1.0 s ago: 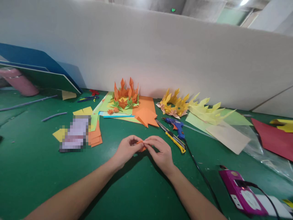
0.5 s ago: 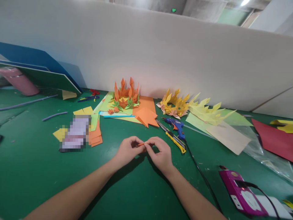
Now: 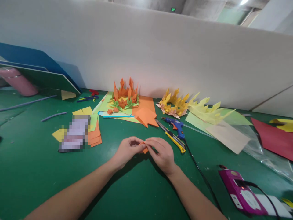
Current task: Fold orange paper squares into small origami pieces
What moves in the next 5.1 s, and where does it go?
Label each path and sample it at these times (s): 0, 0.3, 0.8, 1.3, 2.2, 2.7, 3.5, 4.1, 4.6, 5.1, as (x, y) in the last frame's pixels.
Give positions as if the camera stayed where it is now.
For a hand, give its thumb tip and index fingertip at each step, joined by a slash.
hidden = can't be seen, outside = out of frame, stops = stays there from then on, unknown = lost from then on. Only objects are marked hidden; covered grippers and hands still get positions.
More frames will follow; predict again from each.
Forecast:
small orange origami flower: (145, 148) (145, 147) (145, 145) (145, 146) (153, 173) (155, 180) (145, 141) (147, 144) (146, 147) (146, 148)
left hand: (149, 145)/(144, 145) (147, 142)/(144, 142) (146, 142)/(142, 141) (144, 143)/(146, 143) (150, 142)/(145, 145) (156, 189)/(161, 182) (145, 145)/(143, 142) (146, 144)/(141, 143) (146, 144)/(142, 144) (147, 146)/(142, 147)
right hand: (148, 144)/(143, 144) (149, 145)/(142, 143) (148, 141)/(145, 142) (146, 144)/(147, 144) (149, 140)/(145, 141) (152, 136)/(150, 136) (145, 141)/(147, 140) (147, 140)/(145, 142) (144, 143)/(144, 143) (144, 145)/(147, 147)

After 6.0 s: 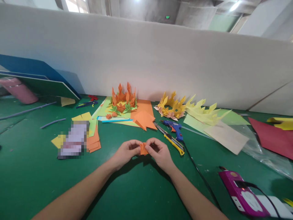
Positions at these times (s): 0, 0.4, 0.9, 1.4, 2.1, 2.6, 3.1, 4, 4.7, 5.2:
small orange origami flower: (143, 149) (144, 147) (146, 150) (144, 151) (140, 143) (139, 143) (139, 144) (143, 143) (142, 146) (141, 146)
left hand: (146, 148)/(143, 148) (144, 146)/(142, 145) (147, 150)/(145, 149) (144, 154)/(143, 152) (135, 146)/(135, 146) (135, 145)/(135, 148) (136, 148)/(136, 147) (143, 145)/(143, 141) (144, 143)/(143, 143) (142, 141)/(140, 143)
right hand: (145, 146)/(147, 148) (145, 145)/(145, 146) (144, 150)/(147, 149) (143, 153)/(146, 150) (140, 149)/(143, 149) (141, 147)/(141, 151) (142, 148)/(140, 152) (146, 144)/(145, 147) (146, 145)/(145, 148) (144, 145)/(144, 148)

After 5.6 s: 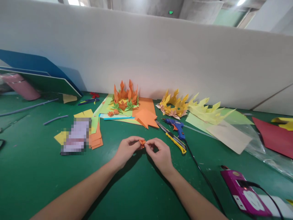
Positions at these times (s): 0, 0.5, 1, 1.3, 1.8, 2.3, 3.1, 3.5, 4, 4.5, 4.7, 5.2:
left hand: (145, 142)/(145, 140) (144, 142)/(144, 140) (146, 145)/(146, 139) (144, 145)/(146, 139) (148, 144)/(148, 142) (145, 142)/(147, 140) (146, 142)/(146, 151) (145, 140)/(142, 145) (146, 145)/(146, 142) (146, 147)/(145, 140) (145, 147)/(145, 142) (145, 150)/(143, 149)
right hand: (147, 145)/(145, 148) (145, 145)/(144, 149) (150, 142)/(148, 144) (148, 141)/(149, 143) (148, 145)/(147, 150) (146, 142)/(146, 145) (147, 147)/(146, 153) (145, 149)/(143, 153) (149, 144)/(147, 145) (149, 144)/(147, 148) stops

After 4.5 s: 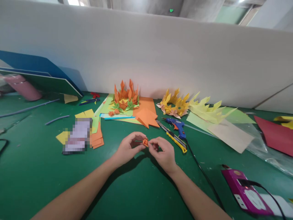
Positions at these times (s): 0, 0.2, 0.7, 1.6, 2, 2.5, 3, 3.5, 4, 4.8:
small orange origami flower: (145, 142) (146, 142) (146, 146) (146, 145) (146, 143) (147, 147) (145, 149) (144, 150) (141, 140) (126, 124)
left hand: (147, 146)/(145, 140) (146, 146)/(146, 142) (146, 149)/(144, 149) (148, 145)/(143, 143) (149, 148)/(149, 141) (148, 148)/(148, 147) (148, 144)/(144, 154) (149, 146)/(141, 155) (142, 140)/(143, 138) (131, 126)/(126, 123)
right hand: (150, 143)/(148, 147) (150, 144)/(149, 147) (149, 146)/(148, 148) (150, 146)/(149, 150) (151, 144)/(149, 147) (148, 148)/(147, 152) (147, 147)/(147, 153) (146, 150)/(146, 155) (150, 141)/(149, 135) (146, 127)/(145, 121)

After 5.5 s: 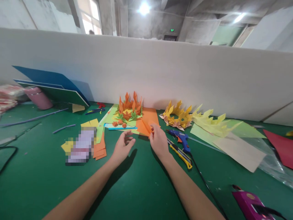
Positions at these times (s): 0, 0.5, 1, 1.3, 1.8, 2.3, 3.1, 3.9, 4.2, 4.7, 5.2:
orange paper square: (145, 127) (139, 147) (141, 153) (139, 153) (140, 155) (138, 153) (138, 153) (140, 158) (138, 157) (134, 161) (131, 160)
left hand: (134, 139)/(133, 132) (139, 146)/(138, 143) (143, 150)/(143, 148) (140, 149)/(139, 147) (143, 154)/(142, 150) (140, 155)/(141, 151) (139, 158)/(143, 152) (139, 152)/(144, 158) (138, 150)/(141, 154) (134, 145)/(138, 148) (132, 145)/(134, 151)
right hand: (152, 133)/(148, 127) (147, 154)/(146, 152) (146, 154)/(150, 144) (150, 152)/(150, 138) (146, 159)/(137, 161) (146, 155)/(142, 159) (149, 153)/(145, 155) (144, 153)/(145, 157) (143, 159)/(140, 159) (138, 166)/(130, 170) (132, 169)/(123, 171)

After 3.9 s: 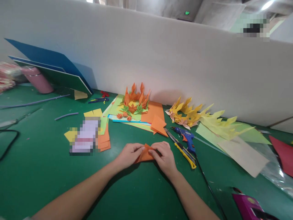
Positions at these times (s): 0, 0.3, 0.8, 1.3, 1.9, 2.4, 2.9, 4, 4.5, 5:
orange paper square: (146, 154) (144, 153) (140, 158) (137, 156) (137, 153) (142, 154) (142, 147) (150, 148) stops
left hand: (144, 148)/(147, 153) (143, 145)/(146, 149) (139, 140)/(142, 143) (136, 140)/(138, 145) (139, 143)/(141, 148) (142, 146)/(144, 149) (138, 139)/(138, 141) (145, 147)/(141, 146) (145, 147)/(142, 147) (144, 144)/(138, 147)
right hand: (149, 149)/(150, 152) (147, 155)/(144, 154) (142, 161)/(135, 164) (137, 164)/(127, 165) (139, 156)/(139, 159) (140, 147)/(145, 147) (146, 151)/(151, 136) (145, 148)/(145, 145) stops

